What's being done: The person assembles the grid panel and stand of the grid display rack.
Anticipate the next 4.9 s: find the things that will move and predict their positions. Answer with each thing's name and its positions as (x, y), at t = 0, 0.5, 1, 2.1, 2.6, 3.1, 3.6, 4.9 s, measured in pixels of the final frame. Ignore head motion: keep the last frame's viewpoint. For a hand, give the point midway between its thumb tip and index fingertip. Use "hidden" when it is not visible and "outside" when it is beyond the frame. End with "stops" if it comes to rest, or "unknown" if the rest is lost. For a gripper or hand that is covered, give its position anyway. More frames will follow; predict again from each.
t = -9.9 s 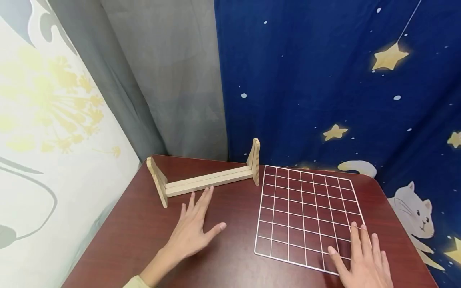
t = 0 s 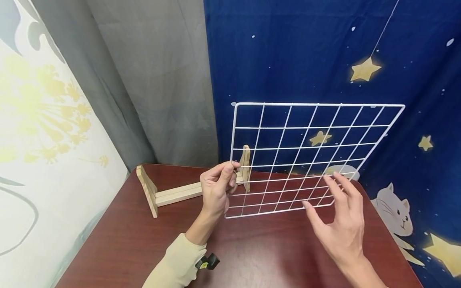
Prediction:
white wire grid panel: (294, 168) (296, 169) (300, 171) (300, 164) (301, 162) (298, 162) (301, 161) (306, 162)
left hand: (231, 165) (233, 167) (235, 169) (234, 159) (198, 158) (145, 157) (134, 162) (148, 166)
right hand: (313, 190) (291, 177) (286, 172) (286, 165) (291, 162) (288, 163) (291, 162) (295, 161)

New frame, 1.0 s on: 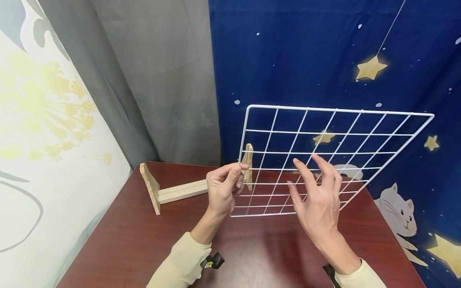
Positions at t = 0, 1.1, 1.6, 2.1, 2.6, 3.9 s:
white wire grid panel: (304, 170) (304, 164) (305, 161) (301, 161) (305, 160) (310, 161)
left hand: (239, 168) (238, 157) (201, 157) (149, 155) (137, 160) (151, 164)
right hand: (290, 172) (290, 164) (295, 161) (292, 162) (295, 161) (298, 160)

